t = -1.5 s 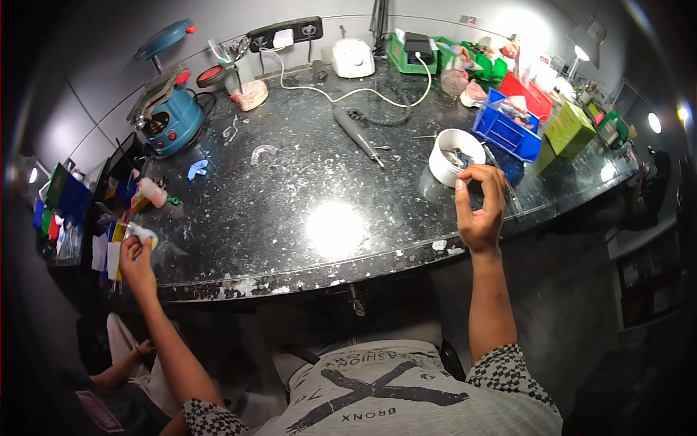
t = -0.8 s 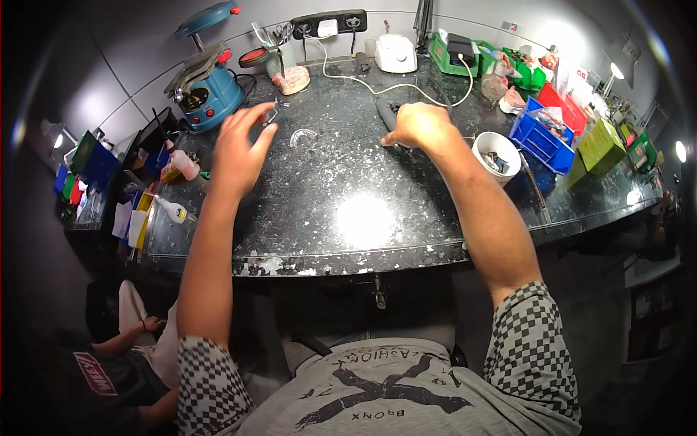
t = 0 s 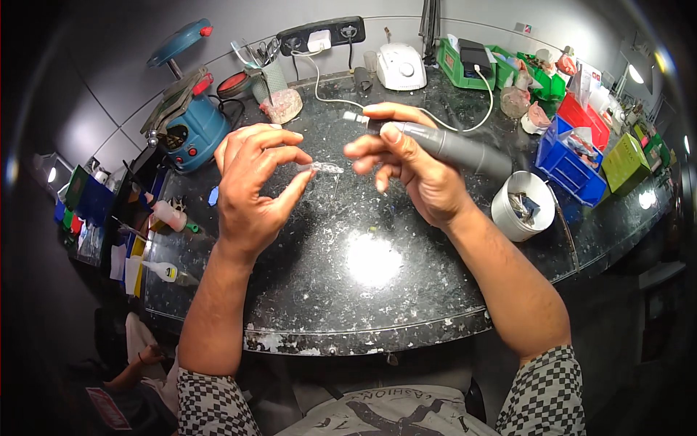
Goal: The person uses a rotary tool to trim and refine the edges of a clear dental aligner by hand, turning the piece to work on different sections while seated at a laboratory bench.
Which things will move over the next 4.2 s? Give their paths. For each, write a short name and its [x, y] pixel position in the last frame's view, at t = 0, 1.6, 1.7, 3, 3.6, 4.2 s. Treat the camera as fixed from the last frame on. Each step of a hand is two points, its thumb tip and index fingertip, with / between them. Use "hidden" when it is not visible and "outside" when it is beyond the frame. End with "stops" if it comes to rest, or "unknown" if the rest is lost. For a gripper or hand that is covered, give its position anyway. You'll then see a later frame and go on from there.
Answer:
gray rotary tool handpiece: [441, 145] [419, 201] [420, 201] [427, 204] [442, 166] [434, 168]
clear dental aligner: [325, 168] [336, 145] [336, 145] [338, 157] [333, 156] [330, 150]
left hand: [305, 174]/[299, 161] [316, 160]/[312, 148] [317, 160]/[312, 148] [318, 166]/[310, 155] [313, 164]/[312, 153] [311, 158]/[305, 150]
right hand: [388, 131]/[371, 126] [359, 162]/[363, 135] [359, 162]/[361, 136] [358, 159]/[368, 132] [353, 147]/[365, 119] [347, 151]/[358, 116]

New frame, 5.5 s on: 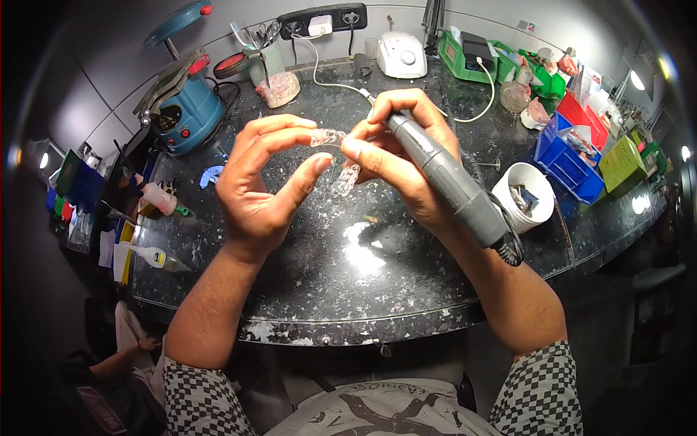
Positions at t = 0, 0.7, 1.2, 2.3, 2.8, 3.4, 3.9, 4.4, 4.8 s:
gray rotary tool handpiece: [445, 177] [458, 161] [483, 157] [444, 209] stops
clear dental aligner: [341, 156] [347, 154] [328, 153] [332, 126] [329, 126] [332, 124] [332, 123] [331, 125] [328, 129]
left hand: [321, 155]/[315, 141] [333, 146]/[341, 122] [325, 137]/[334, 112] [324, 145]/[319, 116] [324, 141]/[321, 112] [329, 145]/[328, 115] stops
right hand: [352, 147]/[371, 117] [365, 149]/[374, 119] [414, 117]/[406, 68] [356, 175]/[368, 137] [364, 170]/[370, 137] stops

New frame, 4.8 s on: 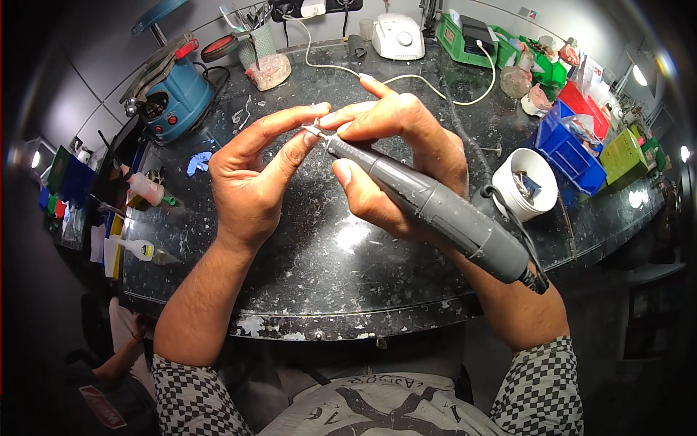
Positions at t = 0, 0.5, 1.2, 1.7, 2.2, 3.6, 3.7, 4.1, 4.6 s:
gray rotary tool handpiece: [431, 203] [432, 199] [427, 204] [427, 207] [424, 209] [434, 177] [465, 175] [438, 182] [435, 183]
clear dental aligner: [315, 124] [310, 122] [308, 129] [306, 130] [300, 133] [326, 116] [323, 110] [318, 112] [317, 112]
left hand: [314, 139]/[315, 112] [315, 137]/[313, 112] [315, 139]/[311, 122] [312, 139]/[311, 118] [309, 135]/[309, 113] [310, 134]/[298, 119] [308, 133]/[298, 120] [309, 134]/[302, 125] [310, 135]/[304, 128]
right hand: [355, 163]/[352, 128] [349, 160]/[357, 118] [345, 167]/[344, 129] [349, 170]/[345, 133] [339, 174]/[340, 135] [359, 125]/[363, 84] [365, 125]/[362, 85] [350, 144]/[361, 114] [352, 145]/[358, 120]

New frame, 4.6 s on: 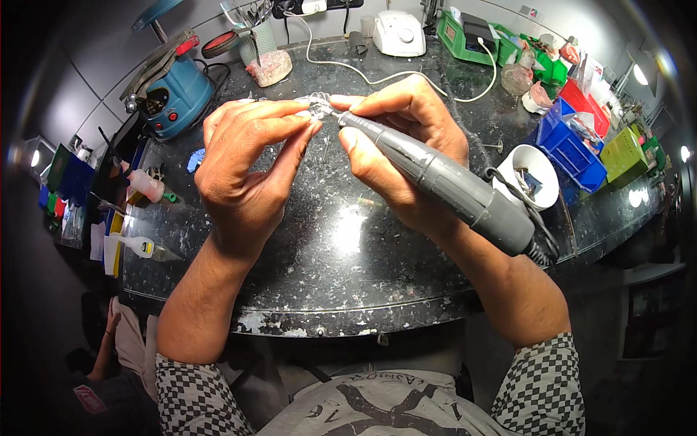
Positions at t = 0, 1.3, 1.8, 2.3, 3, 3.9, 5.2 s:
gray rotary tool handpiece: [438, 178] [444, 176] [443, 171] [366, 186] [361, 186] [360, 190] [386, 214]
clear dental aligner: [319, 106] [321, 114] [325, 106] [315, 109] [319, 114] [319, 115] [334, 114]
left hand: [313, 129]/[307, 121] [316, 134]/[305, 128] [295, 120]/[293, 111] [282, 127]/[289, 105] [234, 114]/[241, 86] [271, 119]/[271, 82] [312, 129]/[316, 107]
right hand: [354, 139]/[361, 113] [357, 138]/[364, 114] [356, 101]/[363, 73] [337, 130]/[335, 107] [342, 133]/[335, 113] [335, 131]/[328, 112] [366, 137]/[346, 107]

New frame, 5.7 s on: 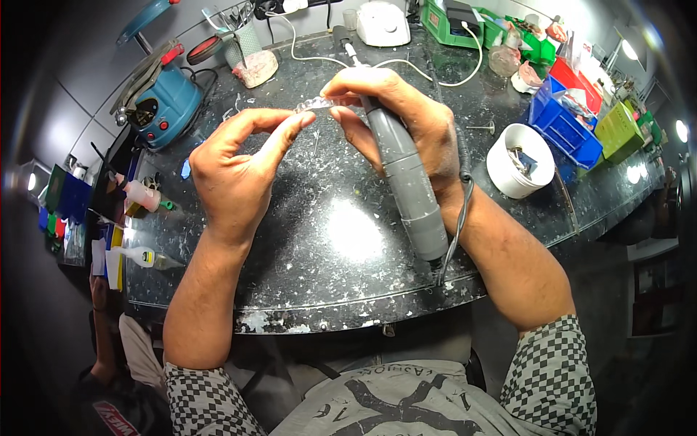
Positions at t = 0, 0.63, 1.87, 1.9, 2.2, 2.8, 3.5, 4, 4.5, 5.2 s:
gray rotary tool handpiece: [404, 177] [407, 170] [455, 142] [467, 139] [447, 132] [446, 135] [435, 157] [430, 163] stops
clear dental aligner: [319, 104] [312, 96] [322, 120] [321, 119] [315, 119] [314, 111] [314, 112] [314, 111] [313, 112] [306, 113]
left hand: [299, 129]/[292, 113] [285, 120]/[281, 101] [308, 128]/[304, 108] [306, 126]/[302, 106] [299, 123]/[300, 104] [303, 123]/[304, 107] [304, 130]/[301, 115] stops
right hand: [343, 112]/[337, 88] [346, 108]/[340, 79] [345, 95]/[345, 67] [354, 87]/[348, 66] [348, 100]/[347, 83] [341, 109]/[351, 97] [339, 125]/[344, 102] [335, 129]/[342, 103] [333, 135]/[341, 102] [335, 135]/[340, 104]

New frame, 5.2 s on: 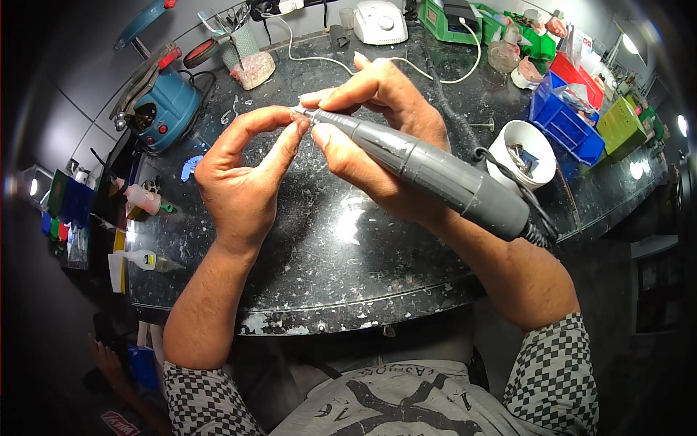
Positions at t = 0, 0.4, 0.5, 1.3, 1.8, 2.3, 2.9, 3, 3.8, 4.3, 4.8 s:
gray rotary tool handpiece: [425, 167] [428, 166] [427, 168] [427, 166] [426, 164] [438, 150] [410, 177] [406, 178] [411, 182] [420, 157] [401, 184]
clear dental aligner: [302, 116] [303, 114] [302, 115] [305, 115] [304, 118] [309, 122] [298, 121] [297, 121] [296, 123] [285, 121] [289, 122]
right hand: [330, 138]/[334, 105] [332, 136]/[339, 102] [331, 137]/[338, 104] [331, 135]/[337, 106] [330, 134]/[335, 107] [333, 113]/[345, 91] [312, 151]/[320, 122] [313, 150]/[321, 121] [315, 149]/[321, 123] [318, 133]/[331, 107] [310, 157]/[322, 123]

